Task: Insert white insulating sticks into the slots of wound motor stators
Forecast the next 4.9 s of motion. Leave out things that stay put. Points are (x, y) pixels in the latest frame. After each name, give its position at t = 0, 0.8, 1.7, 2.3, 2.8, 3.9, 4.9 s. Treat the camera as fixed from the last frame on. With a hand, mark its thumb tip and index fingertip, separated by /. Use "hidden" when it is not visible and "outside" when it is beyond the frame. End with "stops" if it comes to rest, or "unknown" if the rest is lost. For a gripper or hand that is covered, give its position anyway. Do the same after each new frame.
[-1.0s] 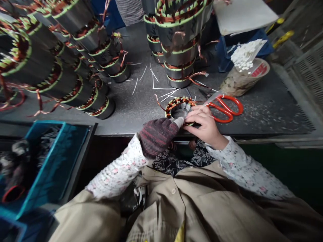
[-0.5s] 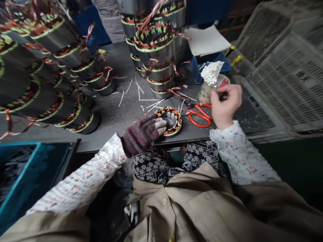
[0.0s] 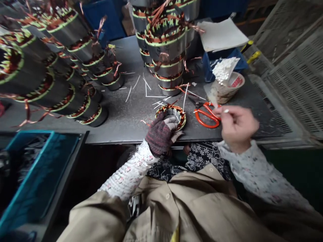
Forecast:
white insulating stick: (221, 110) (183, 129) (180, 130) (192, 126) (193, 97) stops
white insulating stick: hidden hidden hidden hidden hidden (192, 135) (186, 131)
right hand: (220, 114)/(215, 111) (186, 131)/(187, 137) (181, 131)/(187, 138) (203, 118)/(207, 132) (186, 133)/(180, 131) (205, 158)/(198, 157) (186, 133)/(186, 133)

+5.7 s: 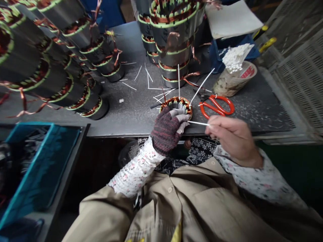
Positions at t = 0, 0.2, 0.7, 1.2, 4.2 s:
copper-wound motor stator: (176, 112) (175, 112) (177, 113) (173, 116) (123, 96)
copper-wound motor stator: (174, 19) (174, 19) (174, 19) (174, 19) (173, 113)
red-handled scissors: (209, 104) (209, 104) (209, 104) (214, 112) (214, 108)
white insulating stick: (199, 123) (191, 127) (191, 110) (180, 118) hidden
left hand: (186, 122)/(187, 118) (185, 124)/(182, 124) (185, 126)/(180, 126) (182, 133)/(176, 123) (188, 141)/(190, 132)
right hand: (200, 125)/(201, 136) (211, 129)/(208, 141) (194, 107)/(197, 114) (211, 111)/(206, 100) (232, 117)/(224, 115)

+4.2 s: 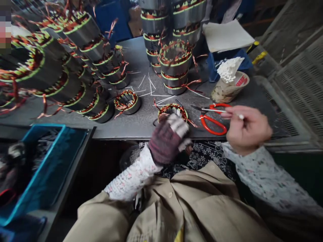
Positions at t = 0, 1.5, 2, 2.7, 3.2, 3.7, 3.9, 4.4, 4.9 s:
copper-wound motor stator: (173, 118) (173, 116) (174, 118) (180, 119) (183, 119) (178, 119) stops
white insulating stick: (221, 112) (183, 128) (196, 128) (196, 96) stops
white insulating stick: hidden hidden hidden hidden (231, 80) (203, 126) (199, 139) (201, 138) (199, 133)
left hand: (187, 144)/(188, 135) (182, 128)/(186, 123) (186, 130)/(178, 109) (177, 131)/(177, 129) (179, 134)/(183, 131) (188, 133)/(186, 127) (188, 132)/(188, 116) (188, 132)/(187, 111) (189, 131)/(185, 109)
right hand: (226, 122)/(220, 120) (184, 130)/(191, 138) (206, 121)/(213, 134) (183, 132)/(183, 132) (230, 81)/(234, 83) (210, 148)/(205, 151) (209, 153)/(206, 158) (213, 147)/(208, 152) (211, 143)/(207, 147)

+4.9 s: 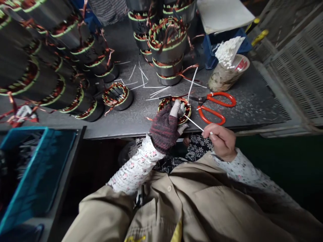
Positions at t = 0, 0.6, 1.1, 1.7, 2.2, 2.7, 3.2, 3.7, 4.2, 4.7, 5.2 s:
copper-wound motor stator: (174, 111) (174, 111) (174, 111) (174, 110) (179, 112) (180, 110) (181, 109) (173, 110) stops
white insulating stick: (197, 125) (189, 122) (189, 123) (197, 122) (191, 107) (183, 83) stops
white insulating stick: hidden hidden hidden hidden hidden hidden (235, 67) (198, 116) (198, 132) (192, 121) (188, 121)
left hand: (186, 124)/(181, 101) (183, 120)/(188, 115) (183, 121)/(189, 116) (184, 121)/(186, 117) (193, 122)/(192, 119) unknown
right hand: (210, 135)/(205, 140) (192, 123)/(190, 129) (191, 123)/(193, 130) (199, 126)/(198, 136) (200, 87)/(202, 101) (190, 124)/(182, 120) (235, 72)/(239, 71) (213, 131)/(204, 132) (214, 146)/(208, 150) (190, 123)/(192, 123) (186, 120)/(190, 125)

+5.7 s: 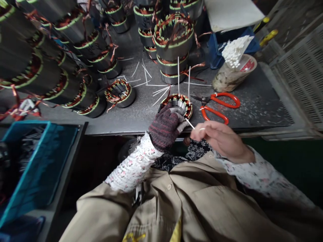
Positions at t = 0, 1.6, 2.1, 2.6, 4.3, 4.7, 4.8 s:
copper-wound motor stator: (176, 109) (173, 114) (172, 114) (105, 77) stops
copper-wound motor stator: (174, 37) (174, 37) (174, 37) (174, 37) (176, 110) stops
red-handled scissors: (211, 104) (211, 120) (207, 122) (212, 106) stops
white insulating stick: (192, 126) (182, 116) hidden hidden hidden hidden hidden
white insulating stick: hidden hidden hidden hidden (243, 71) (218, 107) (206, 115)
left hand: (188, 123)/(183, 122) (181, 133)/(175, 123) (183, 134)/(174, 123) (130, 89)/(117, 88) (179, 129)/(172, 116) (185, 124)/(182, 109) (185, 121)/(181, 109)
right hand: (212, 125)/(209, 138) (206, 119)/(201, 110) (203, 120)/(199, 112) (209, 113)/(208, 105) (247, 69)/(248, 72) (211, 139)/(206, 138) (211, 144)/(205, 145)

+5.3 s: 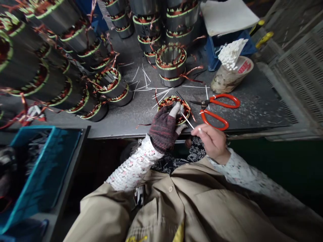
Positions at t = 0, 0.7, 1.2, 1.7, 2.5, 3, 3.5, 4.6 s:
copper-wound motor stator: (173, 111) (173, 111) (174, 112) (174, 111) (173, 111) (178, 114) (181, 112) (176, 112)
white insulating stick: (189, 122) (196, 128) (196, 131) (189, 121) (187, 123) (184, 106) (191, 97) (191, 97)
left hand: (184, 124)/(182, 105) (186, 124)/(179, 103) (187, 124)/(180, 103) (184, 120)/(184, 116) (185, 123)/(178, 101) (189, 126)/(179, 104) unknown
right hand: (201, 132)/(194, 138) (210, 137)/(202, 142) (207, 137)/(202, 144) (193, 121)/(190, 127) (203, 126)/(202, 137) (183, 110)/(182, 114) (184, 126)/(187, 126) (213, 143)/(209, 145)

